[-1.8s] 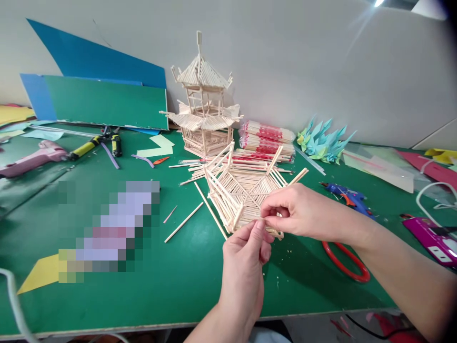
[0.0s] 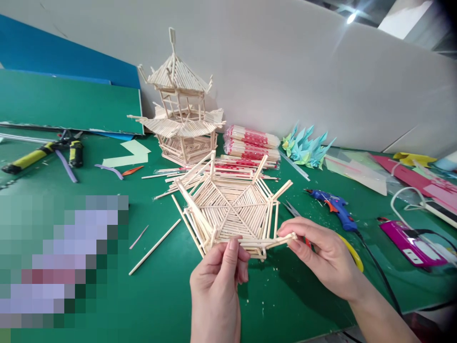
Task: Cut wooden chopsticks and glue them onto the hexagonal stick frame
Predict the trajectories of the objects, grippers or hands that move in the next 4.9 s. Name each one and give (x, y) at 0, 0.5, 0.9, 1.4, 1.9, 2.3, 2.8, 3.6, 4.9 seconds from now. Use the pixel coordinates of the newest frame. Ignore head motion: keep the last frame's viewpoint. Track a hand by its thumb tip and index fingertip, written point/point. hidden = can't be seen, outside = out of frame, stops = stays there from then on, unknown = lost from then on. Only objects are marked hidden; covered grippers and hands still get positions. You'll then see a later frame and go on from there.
wooden chopstick piece: (252, 242) (252, 241) (254, 240) (256, 245) (256, 244) (257, 244) (254, 244) (235, 243) hidden
left hand: (242, 240)/(246, 249) (241, 241)/(246, 252) (245, 240)/(248, 250) (239, 241)/(249, 256) (239, 238)/(251, 259) (239, 237)/(250, 262) (240, 238)/(250, 261) (225, 266)/(225, 265) (215, 247)/(220, 249)
right hand: (288, 242)/(281, 241) (288, 242)/(280, 240) (288, 242)/(281, 242) (288, 246)/(281, 241) (287, 247)/(280, 240) (288, 246)/(280, 240) (288, 247)/(278, 239) (227, 243)/(234, 255) (227, 241)/(237, 255)

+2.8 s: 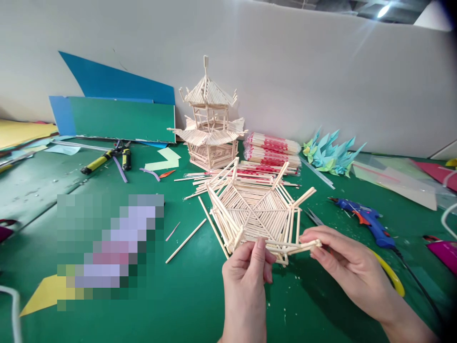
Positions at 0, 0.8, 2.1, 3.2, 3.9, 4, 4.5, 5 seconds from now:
wooden chopstick piece: (277, 246) (259, 242) hidden hidden (272, 245) (273, 244) stops
left hand: (264, 239)/(274, 262) (251, 263)/(250, 262) (240, 245)/(245, 247) (240, 244)/(243, 243) (278, 258)/(278, 254) (278, 252)/(279, 250) (294, 240)/(292, 244) (293, 235)/(294, 242)
right hand: (313, 253)/(302, 244) (253, 242)/(259, 254) (252, 240)/(261, 254) (250, 240)/(257, 255) (330, 246)/(322, 227) (332, 244)/(325, 225) (311, 249)/(301, 240) (308, 246)/(298, 244)

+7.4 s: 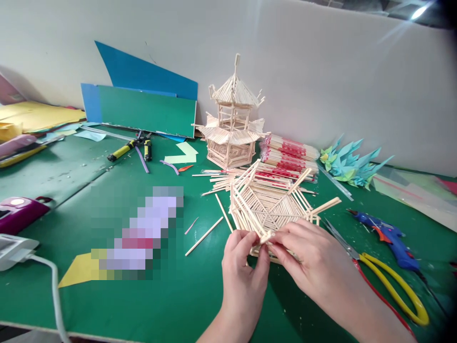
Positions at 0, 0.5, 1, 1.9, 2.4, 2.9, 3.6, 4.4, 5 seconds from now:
left hand: (262, 244)/(266, 248) (262, 246)/(265, 246) (262, 246)/(266, 242) (256, 250)/(257, 227) (253, 258)/(244, 224) (258, 260)/(254, 230) (257, 254)/(263, 240) (261, 249)/(265, 240) (260, 250)/(265, 240)
right hand: (273, 242)/(271, 251) (275, 241)/(271, 250) (275, 242)/(273, 253) (358, 263)/(359, 241) (325, 268)/(326, 242) (322, 268)/(324, 242) (321, 273)/(319, 246) (314, 274)/(318, 246) (316, 273)/(323, 244)

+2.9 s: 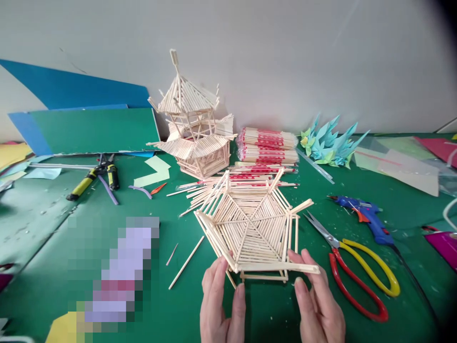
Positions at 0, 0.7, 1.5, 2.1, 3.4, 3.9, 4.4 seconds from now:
left hand: (236, 288)/(226, 262) (237, 278)/(240, 265) (239, 274)/(241, 265) stops
right hand: (300, 280)/(300, 252) (299, 285)/(296, 257) (294, 285)/(295, 258) (295, 284)/(298, 257) (294, 284)/(294, 258) (259, 297)/(251, 291) (253, 270)/(251, 270)

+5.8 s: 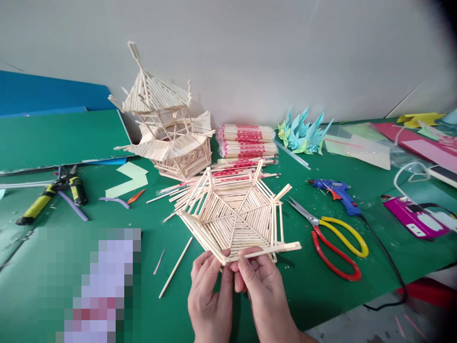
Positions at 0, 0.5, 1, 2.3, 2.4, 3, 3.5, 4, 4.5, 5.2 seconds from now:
wooden chopstick piece: (176, 268) (176, 268) (176, 268) (176, 268) (176, 268) (176, 268) (176, 268) (176, 268) (175, 277) (277, 342)
left hand: (227, 266)/(233, 256) (231, 268)/(230, 253) (229, 267)/(231, 256) (222, 285)/(217, 272) (224, 280)/(218, 269) (231, 264)/(224, 256) (231, 267)/(229, 260) (185, 279)/(183, 267) (166, 291)/(174, 295) (272, 341)/outside
right hand: (242, 255)/(239, 263) (245, 258)/(239, 256) (244, 256)/(238, 262) (300, 265)/(300, 253) (293, 260)/(293, 243) (279, 258)/(279, 247) (279, 260)/(277, 244) (320, 252)/(314, 236) (319, 257)/(319, 238) (342, 282)/(336, 256)

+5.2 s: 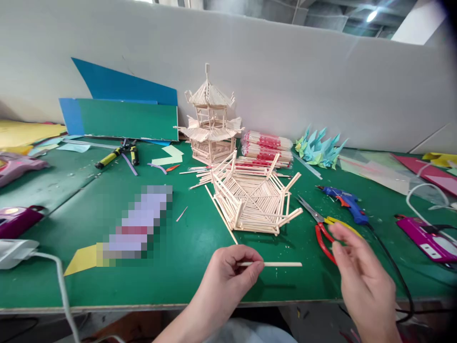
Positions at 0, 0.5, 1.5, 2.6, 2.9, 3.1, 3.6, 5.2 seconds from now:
wooden chopstick piece: (270, 264) (267, 222) (278, 199) (273, 199) (272, 198) (275, 197) (276, 193) (287, 191)
left hand: (266, 263)/(267, 275) (275, 229)/(280, 237) (273, 208)/(274, 224) (273, 207)/(273, 218) (271, 207)/(273, 219) (272, 207)/(273, 220) (274, 207)/(273, 220) (280, 214)/(278, 227)
right hand: (334, 247)/(332, 229) (291, 236)/(287, 239) (302, 215)/(293, 204) (293, 218)/(287, 210) (292, 220)/(287, 211) (293, 220)/(288, 210) (292, 220)/(288, 210) (327, 217)/(315, 226)

